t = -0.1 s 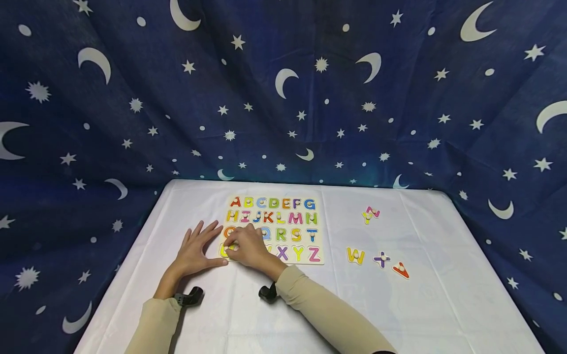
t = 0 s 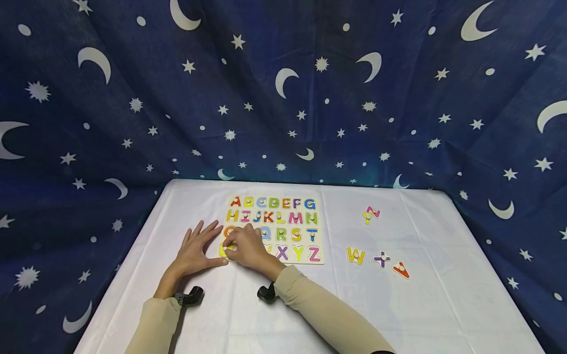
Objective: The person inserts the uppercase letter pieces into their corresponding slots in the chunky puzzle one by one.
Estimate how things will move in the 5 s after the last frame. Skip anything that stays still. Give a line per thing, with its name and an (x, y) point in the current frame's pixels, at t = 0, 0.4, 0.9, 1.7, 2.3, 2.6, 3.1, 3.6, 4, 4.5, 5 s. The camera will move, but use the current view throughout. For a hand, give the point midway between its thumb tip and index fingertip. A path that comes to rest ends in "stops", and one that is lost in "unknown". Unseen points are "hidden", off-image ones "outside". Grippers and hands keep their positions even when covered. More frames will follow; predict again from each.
red letter V piece: (401, 269) (401, 269) (401, 269) (401, 269) (401, 269) (401, 269) (401, 269) (401, 269) (400, 269) (400, 269) (391, 255)
right hand: (225, 250) (225, 251) (225, 251) (226, 251) (225, 250) (237, 238) (298, 234) (375, 248) (401, 270) (404, 271) (393, 256)

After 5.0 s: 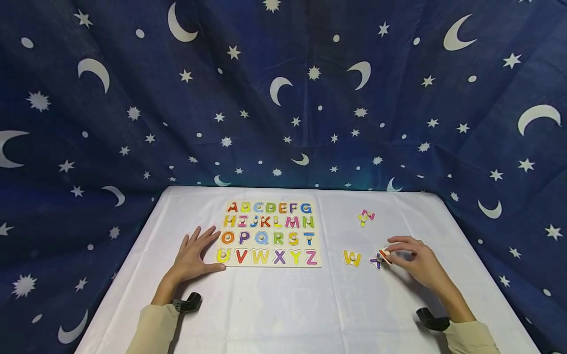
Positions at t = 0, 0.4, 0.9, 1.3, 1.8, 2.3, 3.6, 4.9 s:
red letter V piece: (385, 256) (343, 240) (290, 240) (255, 247) (240, 255) stops
right hand: (388, 257) (346, 241) (291, 241) (256, 247) (239, 255) (239, 255) (305, 244) (354, 258)

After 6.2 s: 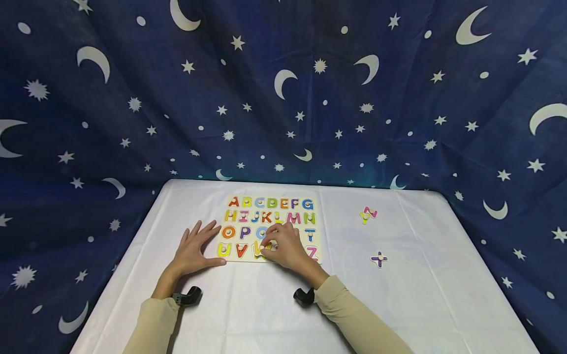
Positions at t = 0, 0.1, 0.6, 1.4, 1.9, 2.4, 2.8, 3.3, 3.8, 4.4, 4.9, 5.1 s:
purple letter X piece: (379, 259) (379, 259) (379, 259) (379, 259) (379, 259) (380, 259) (379, 259) (374, 254) (353, 240) (314, 238) (292, 242) (284, 247)
right hand: (263, 250) (262, 252) (260, 253) (281, 243) (349, 245) (383, 261) (383, 260) (379, 256) (358, 243) (318, 240) (294, 245) (287, 248)

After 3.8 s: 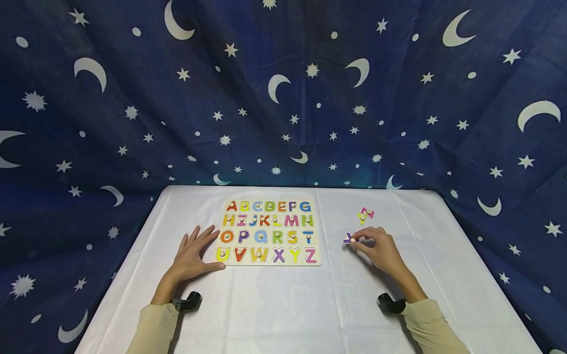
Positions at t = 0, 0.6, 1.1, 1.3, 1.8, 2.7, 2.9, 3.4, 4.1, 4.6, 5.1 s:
purple letter X piece: (350, 240) (311, 239) (289, 244) (282, 249) (278, 253) stops
right hand: (355, 244) (315, 242) (291, 247) (285, 250) (279, 254) stops

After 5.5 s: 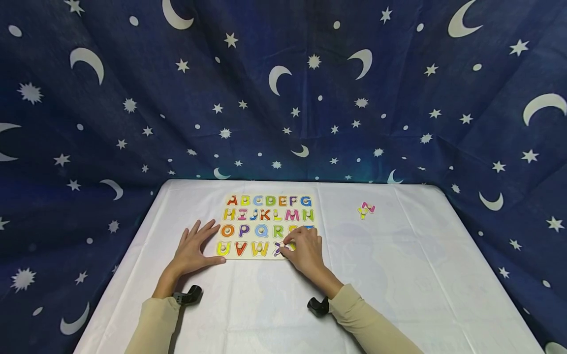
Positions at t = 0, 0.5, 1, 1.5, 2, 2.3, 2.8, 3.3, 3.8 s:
right hand: (283, 249) (287, 246) (283, 251) (281, 250) (281, 250) (293, 234) (350, 210) (367, 213) (368, 213)

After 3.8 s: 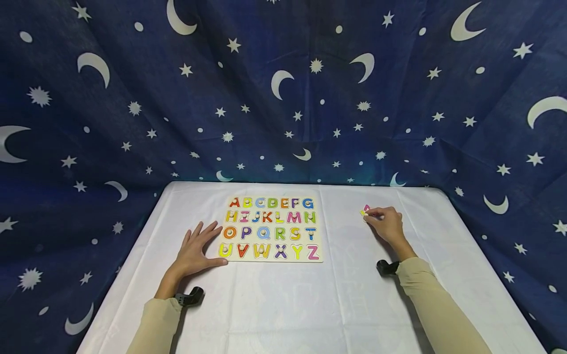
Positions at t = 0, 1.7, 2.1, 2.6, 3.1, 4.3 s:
yellow letter Y piece: (364, 213) (297, 250) stops
right hand: (370, 216) (298, 254) (298, 254) (299, 253) (336, 222) (374, 209)

